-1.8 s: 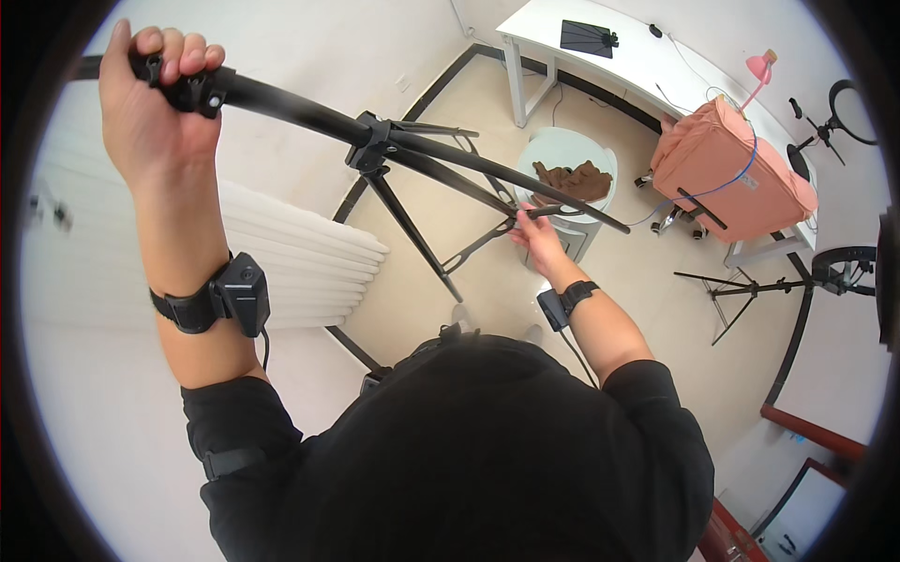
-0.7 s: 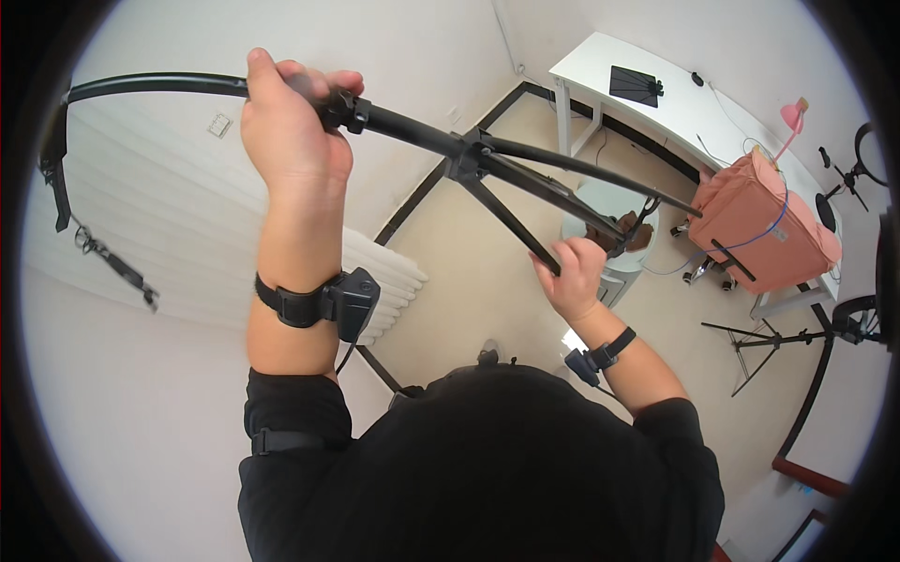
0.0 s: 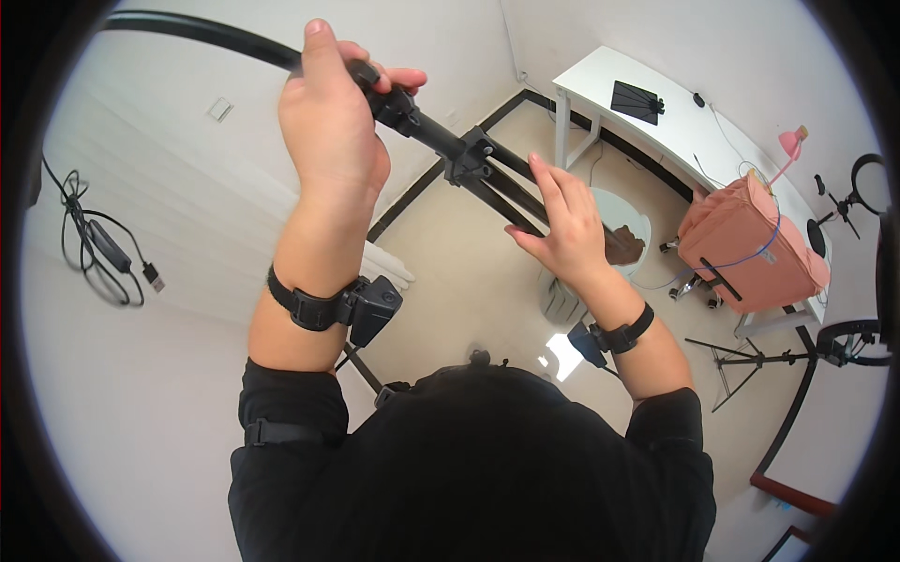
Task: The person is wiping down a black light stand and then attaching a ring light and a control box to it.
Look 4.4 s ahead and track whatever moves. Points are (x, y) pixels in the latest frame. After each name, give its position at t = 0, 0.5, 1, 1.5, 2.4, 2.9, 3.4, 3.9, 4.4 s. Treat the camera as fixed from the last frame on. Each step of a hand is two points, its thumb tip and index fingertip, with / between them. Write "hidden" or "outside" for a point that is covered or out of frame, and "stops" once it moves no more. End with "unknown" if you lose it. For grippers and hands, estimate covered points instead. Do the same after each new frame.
black light stand: (468, 157) (461, 171) (483, 143) (473, 31) (440, 143) (417, 164) (424, 170) stops
left hand: (314, 22)/(363, 52) (328, 2)/(369, 39) (343, 108)/(362, 34) (515, 281)/(507, 238) (479, 243)/(460, 181) (467, 242)/(456, 201) (468, 241)/(458, 199) (465, 232)/(450, 201) (463, 232)/(451, 205)
right hand: (522, 223)/(533, 153) (500, 256)/(497, 189) (486, 243)/(481, 183) (426, 201)/(434, 128) (411, 230)/(414, 182) (442, 161)/(438, 131) (446, 189)/(434, 159) (422, 157)/(426, 151) (427, 150)/(447, 192)

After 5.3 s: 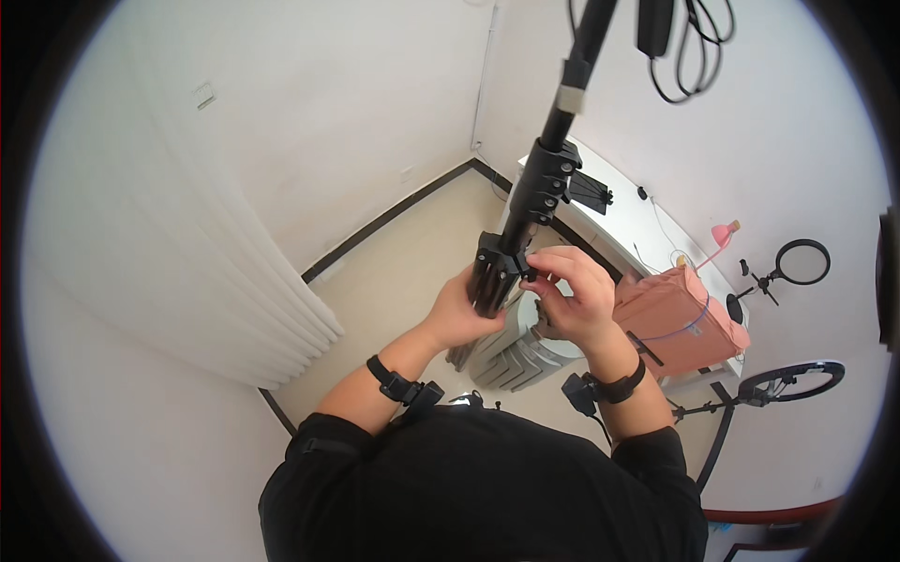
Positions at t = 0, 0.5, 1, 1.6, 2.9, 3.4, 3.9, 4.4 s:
right hand: (527, 278)/(530, 255) (529, 239)/(536, 239) (523, 253)/(519, 258) (522, 268)/(521, 262) (523, 292)/(525, 268) (522, 253)/(527, 277) (517, 276)/(517, 254) (511, 253)/(511, 274)

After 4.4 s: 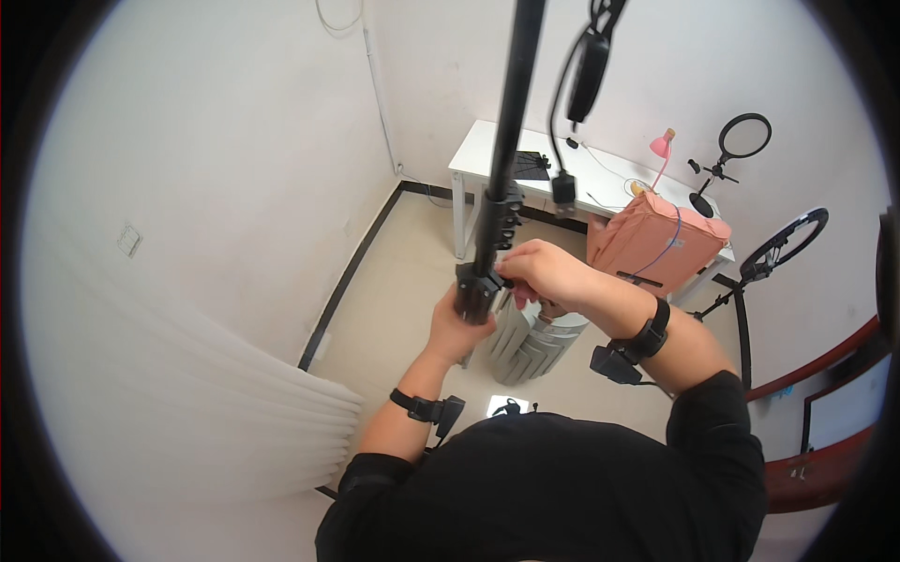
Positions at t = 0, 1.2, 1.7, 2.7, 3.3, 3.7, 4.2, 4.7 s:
black light stand: (480, 278) (477, 270) (483, 265) (479, 267) (447, 264) (449, 262) (450, 254) (452, 253)
brown cloth: (551, 311) (551, 311) (551, 311) (551, 311) (554, 296) (504, 224) (481, 253) (466, 250)
left hand: (494, 311)/(481, 291) (500, 313)/(488, 286) (496, 310)/(485, 286) (484, 306)/(476, 283) (478, 294)/(455, 281) (477, 291)/(453, 273) stops
right hand: (498, 262)/(506, 281) (512, 286)/(507, 271) (509, 278)/(503, 253) (552, 279)/(553, 274) (547, 291)/(552, 284) (517, 236)/(507, 207) (502, 243)/(484, 229) (476, 261)/(454, 220)

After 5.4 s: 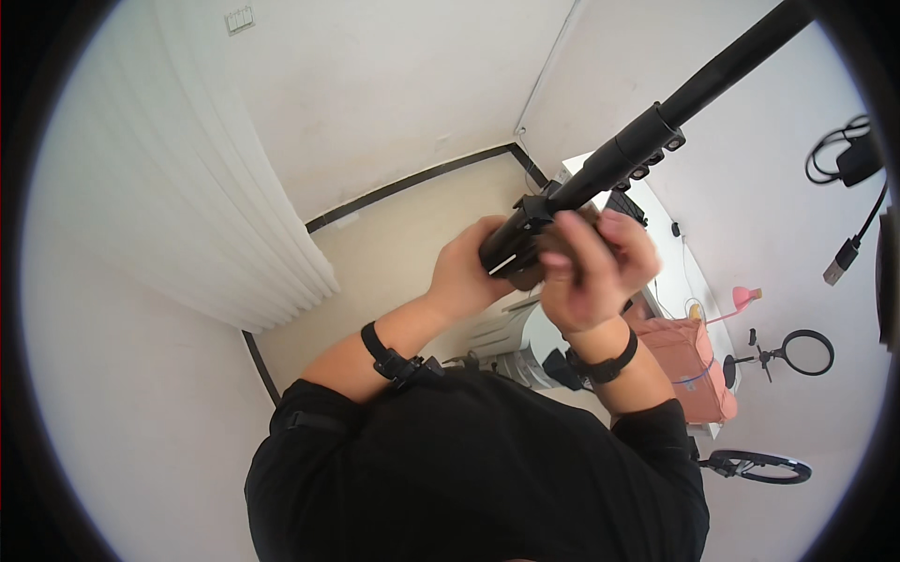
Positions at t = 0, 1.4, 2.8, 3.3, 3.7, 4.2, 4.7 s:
black light stand: (537, 214) (651, 113) (612, 106) (622, 77) (591, 111) (584, 136) (696, 151)
brown cloth: (554, 250) (702, 251) (711, 208) (634, 230) (660, 217) (760, 206) (810, 172)
left hand: (527, 266)/(513, 223) (563, 253)/(564, 219) (562, 252)/(554, 197) (571, 229)/(554, 176) (544, 242)/(537, 198) (546, 244)/(524, 214) (522, 248)/(509, 219)
right hand: (554, 230)/(579, 205) (672, 173)/(653, 165) (642, 167)/(665, 134) (578, 196)/(585, 163) (583, 180)/(605, 153) (666, 161)/(692, 134) (778, 93)/(771, 82)

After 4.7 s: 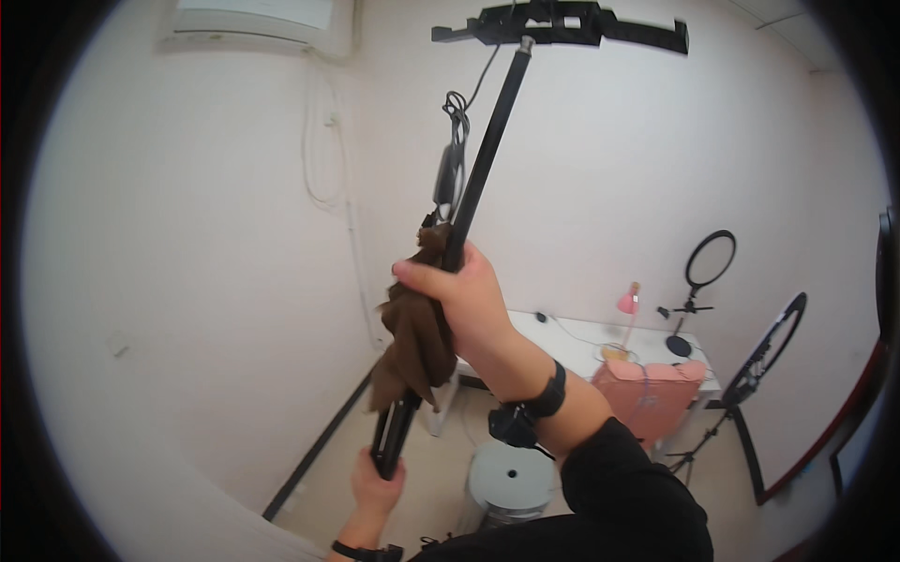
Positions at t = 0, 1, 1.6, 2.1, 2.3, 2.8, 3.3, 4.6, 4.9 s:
black light stand: (433, 316) (432, 409) (431, 368) (407, 371) (402, 332) (391, 327) (423, 282) (357, 234) (390, 294)
brown cloth: (416, 326) (436, 337) (401, 387) (419, 348) (427, 353) (393, 372) (432, 353) (407, 405) (436, 442)
left hand: (401, 458)/(376, 446) (425, 495)/(409, 474) (421, 487)/(406, 465) (402, 457)/(379, 444) (401, 450)/(377, 437) (396, 442)/(365, 431) (417, 458)/(397, 440) (406, 442)/(368, 412) (374, 368)/(353, 299)
right hand: (405, 257)/(417, 232) (436, 298)/(440, 286) (437, 413)/(396, 343) (433, 341)/(437, 332) (419, 387)/(421, 355) (369, 380)/(389, 349) (408, 345)/(404, 327) (391, 410)/(381, 390) (417, 446)/(399, 422)

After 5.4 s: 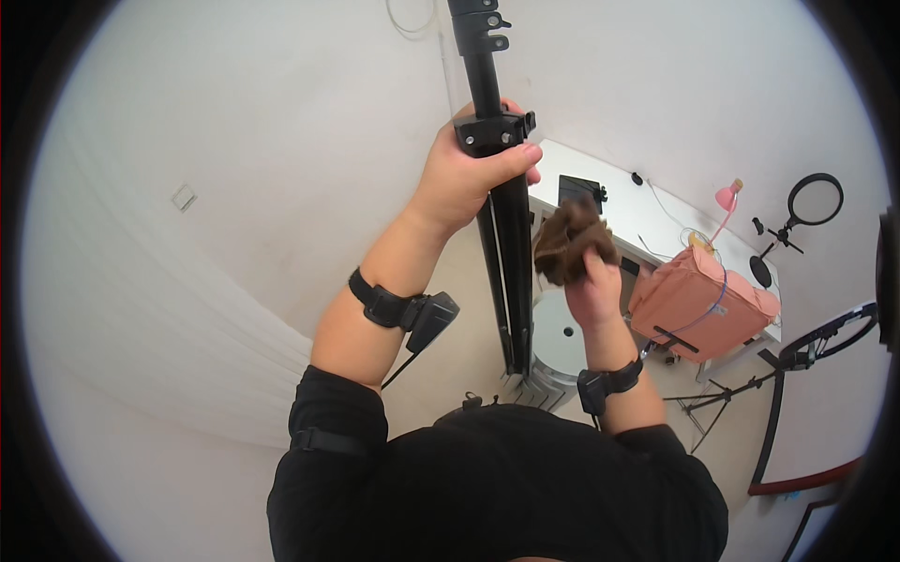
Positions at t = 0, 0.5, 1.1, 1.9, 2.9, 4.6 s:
black light stand: (494, 132) (437, 92) (371, 79) (441, 221) (475, 272) (452, 291)
brown cloth: (571, 244) (518, 299) (506, 343) (515, 183) (549, 260) (494, 337)
left hand: (538, 144)/(521, 113) (488, 91)/(461, 76) (413, 68)/(403, 73) (479, 235)/(460, 193) (481, 321)/(513, 259) (477, 323)/(446, 247)
right hand: (582, 241)/(578, 210) (522, 291)/(517, 257) (516, 337)/(502, 323) (536, 178)/(523, 142) (557, 222)/(537, 215) (481, 289)/(481, 297)

